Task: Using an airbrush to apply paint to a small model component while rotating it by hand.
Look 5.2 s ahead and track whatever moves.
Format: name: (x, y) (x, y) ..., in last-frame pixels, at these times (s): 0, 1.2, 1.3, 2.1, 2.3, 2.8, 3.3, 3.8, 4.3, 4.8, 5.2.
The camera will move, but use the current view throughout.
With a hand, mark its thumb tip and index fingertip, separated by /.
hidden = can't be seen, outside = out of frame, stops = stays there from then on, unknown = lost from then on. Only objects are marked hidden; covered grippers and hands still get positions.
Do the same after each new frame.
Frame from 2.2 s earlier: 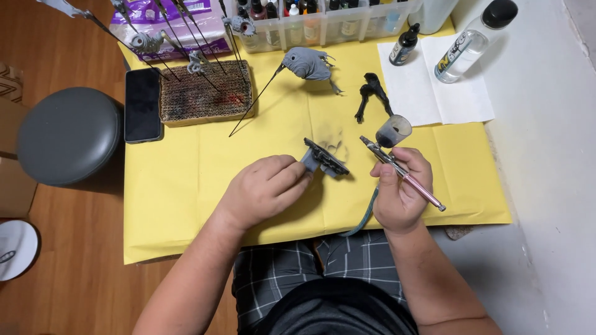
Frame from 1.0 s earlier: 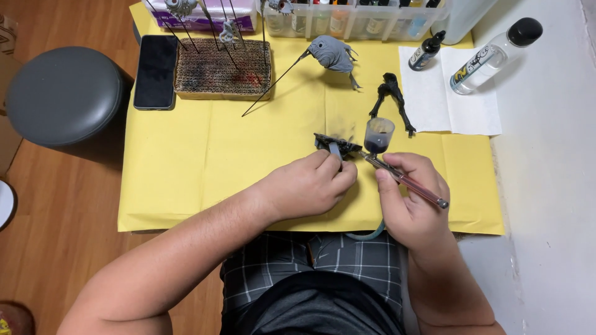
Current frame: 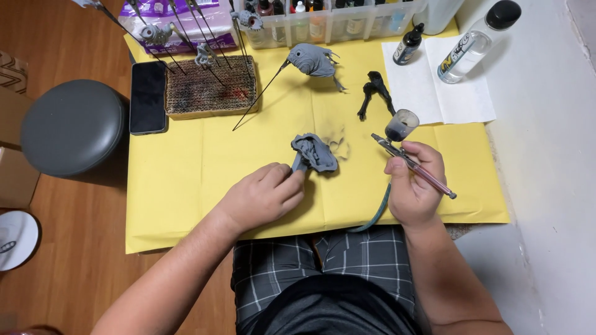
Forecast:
gray and black model base: (314, 153) (321, 126) (320, 127) (319, 122) (319, 122) (319, 121) (319, 130) stops
pink and silver airbrush with paint cup: (410, 163) (389, 149) (383, 153) (371, 161) (377, 158) (369, 166) (386, 159) (382, 162) (385, 163) (387, 159) (388, 155)
left hand: (299, 184)/(299, 184) (300, 130)/(299, 121) (297, 130)/(297, 122) stops
right hand: (398, 156)/(404, 145) (379, 144)/(380, 132) (373, 147)/(374, 136) (361, 157)/(364, 151) (367, 154)/(371, 148) (357, 161)/(360, 158) (376, 154)/(377, 144) (372, 157)/(376, 151) (374, 157)/(379, 152) (376, 155)/(382, 149) (379, 151)/(385, 147)

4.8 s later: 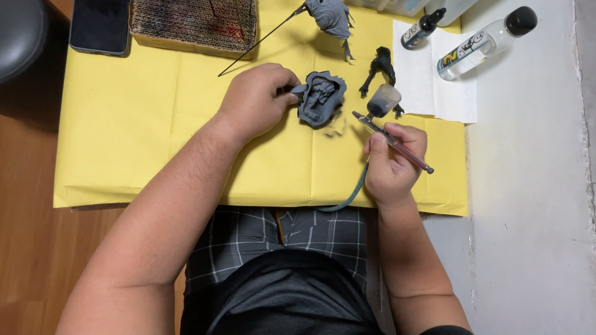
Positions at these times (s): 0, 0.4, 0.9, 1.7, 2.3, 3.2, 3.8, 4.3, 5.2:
pink and silver airbrush with paint cup: (390, 140) (393, 137) (393, 136) (394, 137) (392, 142) (375, 154) (382, 146) (375, 154) (393, 131)
right hand: (380, 134)/(387, 130) (384, 131)/(392, 128) (382, 130)/(391, 126) (382, 134)/(395, 129) (381, 137)/(392, 134) (364, 150)/(374, 146) (371, 143)/(381, 138) (363, 151)/(374, 147) (385, 122)/(390, 115)

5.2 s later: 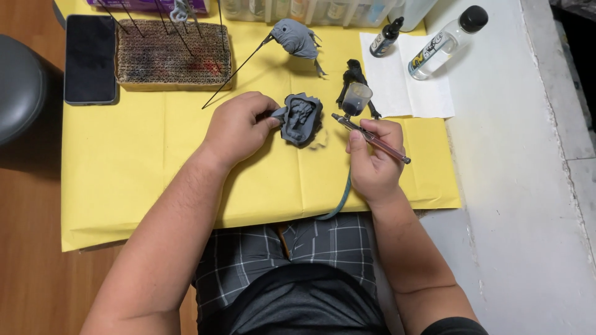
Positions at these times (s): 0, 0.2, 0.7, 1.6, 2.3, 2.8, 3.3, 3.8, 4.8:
pink and silver airbrush with paint cup: (368, 137) (368, 140) (368, 134) (365, 131) (361, 134) (358, 131) (357, 129) (362, 137) (351, 129)
right hand: (359, 130)/(362, 123) (358, 133)/(361, 128) (358, 127)/(363, 122) (355, 124)/(359, 119) (349, 126)/(353, 121) (346, 123)/(349, 118) (346, 121)/(349, 116) (349, 130)/(354, 115) (341, 124)/(343, 117)

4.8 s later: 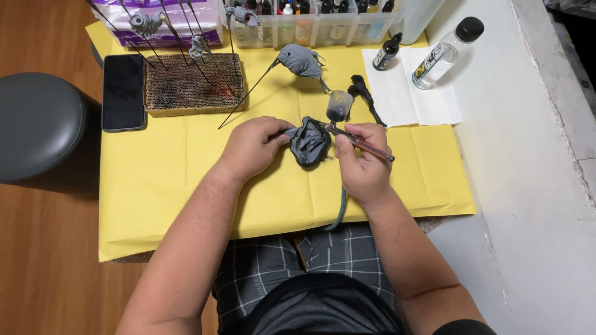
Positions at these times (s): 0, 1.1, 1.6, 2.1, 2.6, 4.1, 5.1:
pink and silver airbrush with paint cup: (355, 140) (365, 142) (356, 140) (353, 145) (354, 143) (367, 149) (370, 139)
left hand: (290, 136)/(293, 128) (287, 132)/(294, 128) (284, 129)/(293, 127) (285, 129)/(293, 128) (285, 130)/(292, 128) (284, 129)/(291, 125) (263, 122)/(270, 115)
right hand: (345, 136)/(346, 129) (353, 135)/(353, 124) (344, 135)/(345, 129) (340, 140)/(343, 135) (342, 138)/(344, 133) (357, 145)/(359, 136) (361, 135)/(363, 126)

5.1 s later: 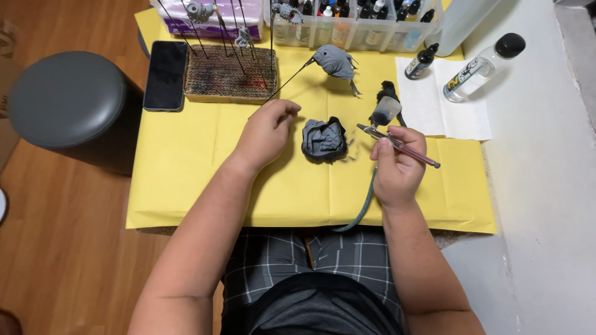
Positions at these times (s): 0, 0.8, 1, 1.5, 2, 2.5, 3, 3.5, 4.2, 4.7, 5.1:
gray and black model base: (324, 140) (320, 134) (322, 134) (318, 125) (322, 133) stops
pink and silver airbrush with paint cup: (395, 143) (399, 145) (398, 145) (395, 145) (390, 147) (392, 147) (376, 155) (372, 168) (378, 165) (374, 168) (378, 163)
left hand: (291, 117)/(298, 111) (313, 137)/(300, 127) (309, 127)/(300, 114) (308, 123)/(305, 115) (317, 125)/(313, 108) (316, 140)/(302, 106) (317, 136)/(311, 117) (315, 135)/(311, 117) (316, 136)/(311, 118) (315, 135)/(311, 117) (313, 131)/(311, 116)
right hand: (386, 139)/(389, 130) (390, 140)/(393, 130) (390, 140)/(392, 131) (385, 140)/(389, 128) (380, 142)/(382, 130) (381, 141)/(383, 129) (368, 149)/(368, 139) (364, 163)/(368, 158) (369, 160)/(374, 157) (365, 162)/(370, 159) (371, 156)/(372, 147)

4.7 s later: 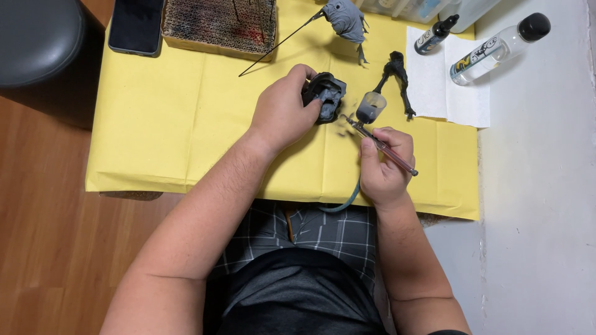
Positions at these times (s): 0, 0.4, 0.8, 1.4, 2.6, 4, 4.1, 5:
pink and silver airbrush with paint cup: (379, 144) (384, 139) (388, 133) (388, 136) (392, 129) (372, 127) (377, 123) (402, 132)
left hand: (316, 102)/(314, 81) (316, 96)/(314, 79) (303, 87)/(317, 81) (301, 86)/(316, 82) (300, 85)/(317, 82) (300, 85)/(318, 83) (301, 85)/(317, 82) (320, 120)/(315, 72)
right hand: (369, 137)/(375, 134) (377, 131)/(380, 121) (379, 127)/(385, 121) (379, 129)/(385, 125) (382, 122)/(389, 116) (359, 117)/(366, 112) (369, 116)/(374, 110) (393, 124)/(402, 112)

